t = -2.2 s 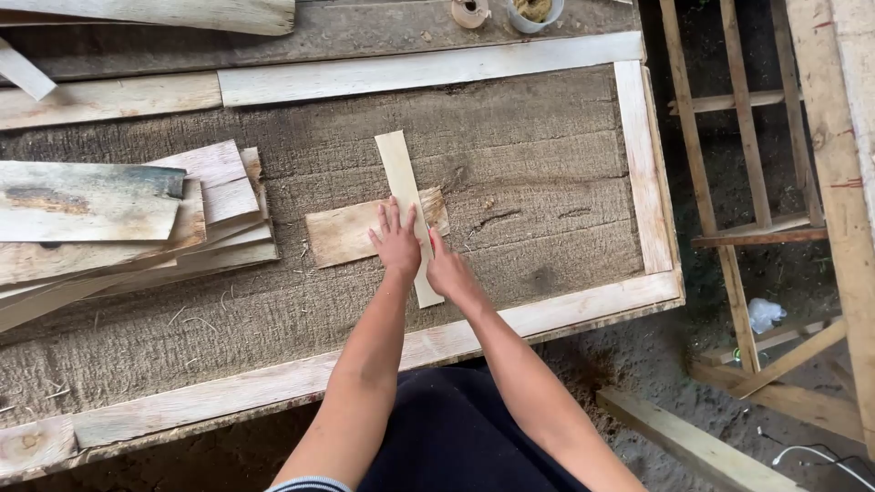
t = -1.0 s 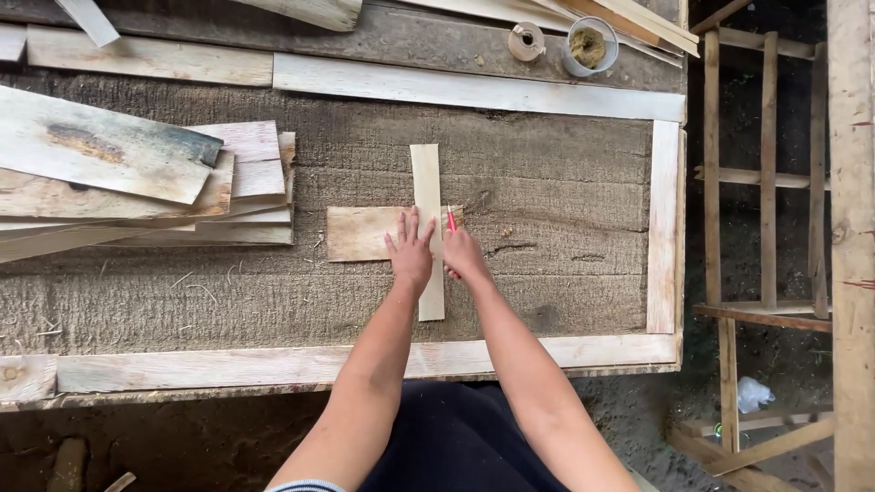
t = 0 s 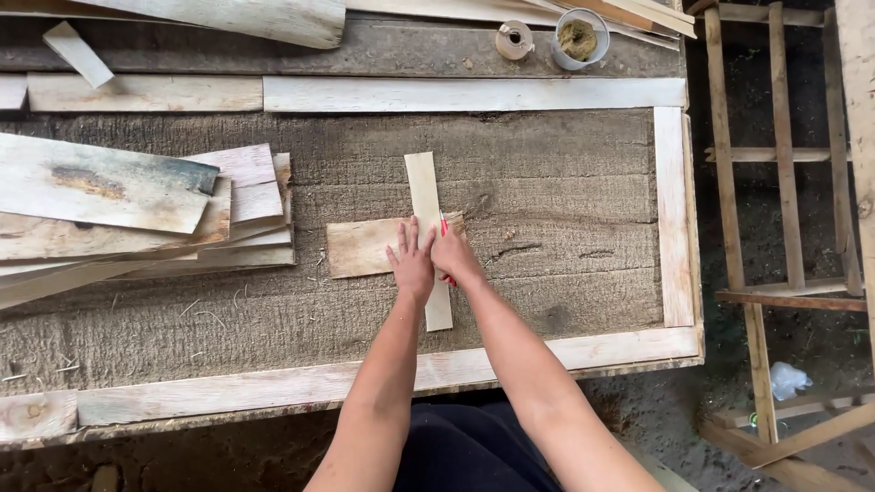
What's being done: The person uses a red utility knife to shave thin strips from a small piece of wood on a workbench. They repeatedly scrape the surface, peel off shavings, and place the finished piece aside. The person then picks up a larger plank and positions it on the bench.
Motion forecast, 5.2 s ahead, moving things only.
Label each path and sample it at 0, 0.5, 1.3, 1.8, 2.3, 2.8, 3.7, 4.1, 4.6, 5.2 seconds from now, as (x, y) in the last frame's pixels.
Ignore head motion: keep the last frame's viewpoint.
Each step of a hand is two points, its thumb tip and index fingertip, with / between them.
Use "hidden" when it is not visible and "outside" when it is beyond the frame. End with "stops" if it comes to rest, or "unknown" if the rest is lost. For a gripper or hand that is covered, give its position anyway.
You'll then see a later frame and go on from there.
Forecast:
red utility knife: (444, 232) (469, 272) (500, 329) (501, 234) (470, 219) (522, 314) (492, 294) (477, 241) (469, 237) (538, 358)
right hand: (438, 242)/(442, 240) (445, 257)/(452, 252) (459, 299)/(456, 303) (454, 247)/(453, 252) (445, 246)/(448, 246) (456, 289)/(455, 286) (461, 269)/(462, 277) (457, 246)/(457, 251) (448, 249)/(449, 251) (460, 308)/(457, 307)

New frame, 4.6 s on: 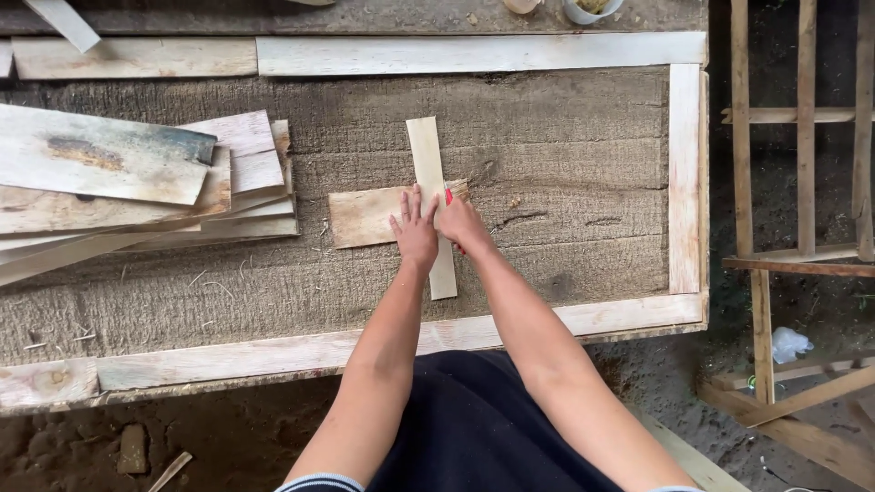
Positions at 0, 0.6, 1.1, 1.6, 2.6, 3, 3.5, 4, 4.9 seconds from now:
red utility knife: (448, 201) (516, 326) (496, 320) (501, 305) (466, 435) stops
narrow pale wood strip: (432, 206) (431, 208) (435, 212) (440, 198) (391, 214) stops
small wood veneer piece with a brown end: (394, 215) (394, 215) (394, 215) (400, 214) (396, 254) (405, 277) (392, 290) (391, 288) (396, 282)
left hand: (437, 234)/(438, 198) (438, 233)/(436, 195) (443, 230)/(430, 184) (417, 243)/(410, 189) (406, 293)/(403, 225) (431, 306)/(432, 244) (445, 251)/(422, 266) (441, 248)/(423, 264) (443, 242)/(425, 260)
right hand: (445, 216)/(447, 218) (456, 275)/(454, 274) (442, 283)/(461, 269) (442, 283)/(467, 265) (475, 262)/(463, 266) (470, 246)/(469, 270) (472, 250)/(462, 277) (477, 250)/(460, 274) (484, 245)/(468, 269)

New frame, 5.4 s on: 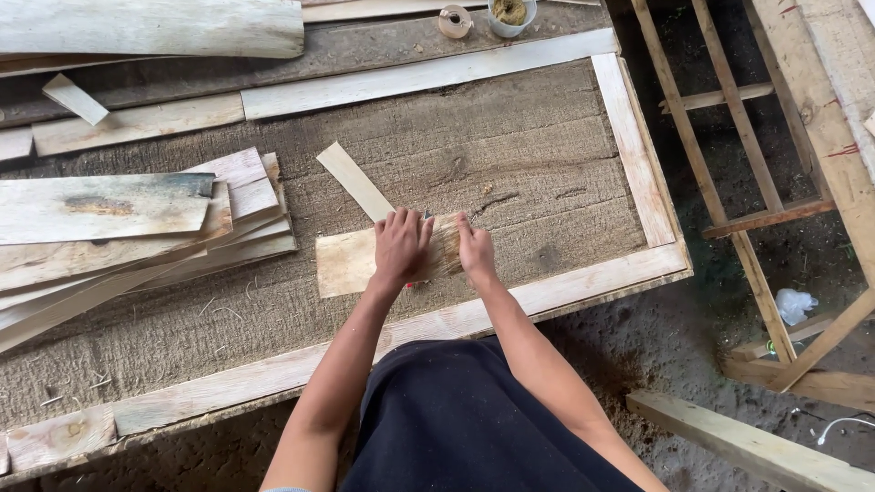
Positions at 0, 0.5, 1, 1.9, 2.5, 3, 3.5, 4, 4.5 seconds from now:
small wood veneer piece with a brown end: (391, 256) (393, 254) (397, 252) (418, 250) (392, 256) (395, 254) (395, 254) (402, 253) (414, 255)
left hand: (433, 222)/(420, 224) (429, 219)/(420, 225) (429, 216)/(425, 221) (439, 215)/(444, 219) (433, 214)/(428, 217) (435, 222)/(429, 216) (434, 222)/(434, 204) (435, 232)/(426, 225) (420, 267)/(411, 249)
right hand: (460, 216)/(457, 248) (464, 214)/(459, 246) (476, 216)/(454, 235) (455, 217)/(428, 218) (436, 227)/(453, 200) (436, 228)/(436, 209) (437, 243)/(441, 213) (440, 243)/(447, 225) (445, 245)/(441, 227)

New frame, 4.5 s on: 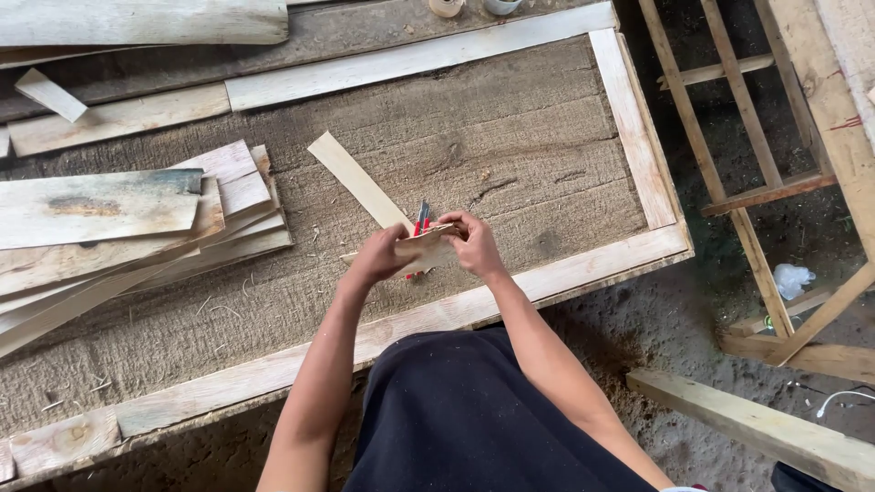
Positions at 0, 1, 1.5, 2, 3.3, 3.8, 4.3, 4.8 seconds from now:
red utility knife: (418, 232) (418, 232) (401, 231) (494, 183) (492, 131) (477, 133) (478, 147) (521, 184)
small wood veneer piece with a brown end: (410, 249) (384, 246) (336, 251) (376, 238) (417, 217) stops
left hand: (417, 261)/(407, 243) (396, 285)/(386, 237) (360, 282)/(340, 235) (391, 272)/(382, 225) (418, 231)/(432, 200) (425, 236)/(431, 201) (434, 236)/(431, 202) (438, 238)/(431, 201)
right hand: (441, 238)/(437, 220) (438, 219)/(439, 209) (403, 256)/(423, 247) (464, 222)/(471, 219) (464, 201)/(472, 201) (461, 200)/(470, 201) (465, 212)/(472, 209) (491, 238)/(495, 234)

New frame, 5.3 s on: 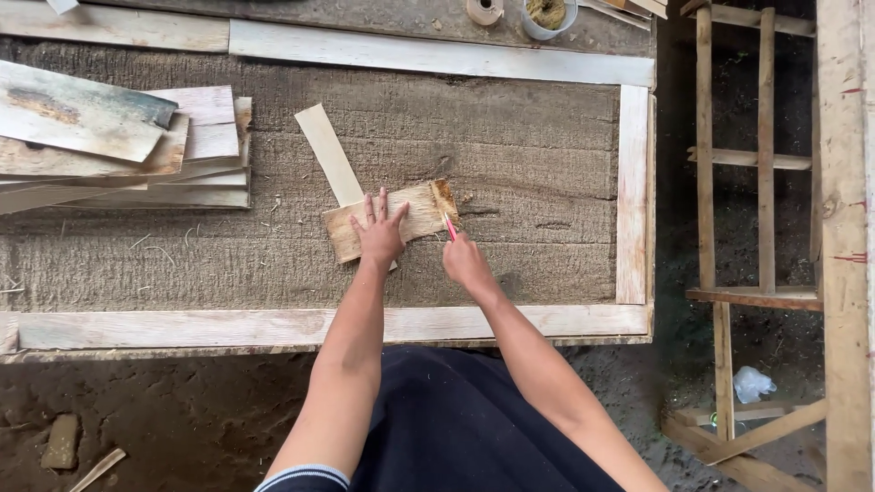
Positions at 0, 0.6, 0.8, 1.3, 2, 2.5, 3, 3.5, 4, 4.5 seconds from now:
red utility knife: (451, 231) (436, 200) (435, 198) (442, 223) (455, 239) (439, 201) (438, 197) (439, 200) (455, 245) (461, 266)
left hand: (401, 244)/(408, 207) (396, 243)/(408, 209) (397, 244)/(408, 208) (400, 244)/(408, 208) (401, 243)/(409, 207) (401, 245)/(410, 209) (400, 244)/(410, 209) (401, 245)/(410, 209) (401, 245)/(409, 207) (412, 247)/(396, 188)
right hand: (446, 247)/(454, 251) (433, 220)/(441, 225) (435, 222)/(441, 224) (443, 249)/(449, 247) (455, 253)/(461, 254) (438, 222)/(444, 222) (438, 220)/(442, 221) (440, 225)/(442, 223) (452, 266)/(459, 260) (460, 283)/(469, 273)

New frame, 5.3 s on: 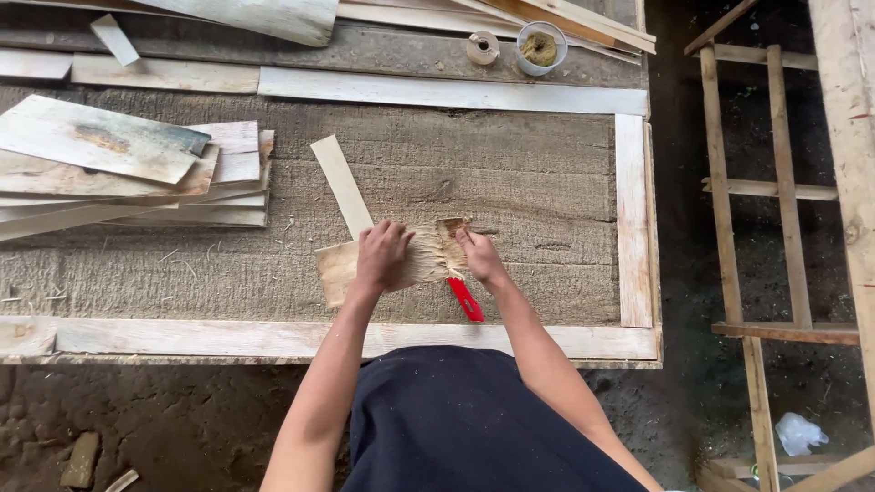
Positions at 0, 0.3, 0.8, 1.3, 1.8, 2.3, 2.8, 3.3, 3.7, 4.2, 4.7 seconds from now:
red utility knife: (463, 297) (463, 297) (463, 297) (463, 297) (463, 297) (457, 284) (460, 290) (460, 290) (460, 290) (467, 276) (434, 213)
small wood veneer piece with a brown end: (395, 261) (394, 262) (398, 261) (399, 258) (397, 256) (378, 252) (382, 257) (381, 253) (381, 249) (379, 240) (379, 237)
left hand: (416, 234)/(406, 231) (421, 229)/(406, 237) (421, 228)/(408, 235) (420, 225)/(408, 233) (418, 224)/(406, 232) (390, 238)/(386, 227) (405, 277)/(393, 232) (404, 275)/(393, 228) (402, 270)/(393, 227) (401, 259)/(392, 217) (410, 255)/(401, 214)
right hand: (460, 232)/(454, 253) (461, 229)/(450, 254) (467, 224)/(450, 243) (466, 221)/(449, 239) (462, 219)/(443, 237) (447, 297)/(464, 283) (560, 194)/(509, 176) (628, 205)/(602, 203) (469, 201)/(480, 206) (457, 280)/(463, 280) (426, 231)/(434, 234)

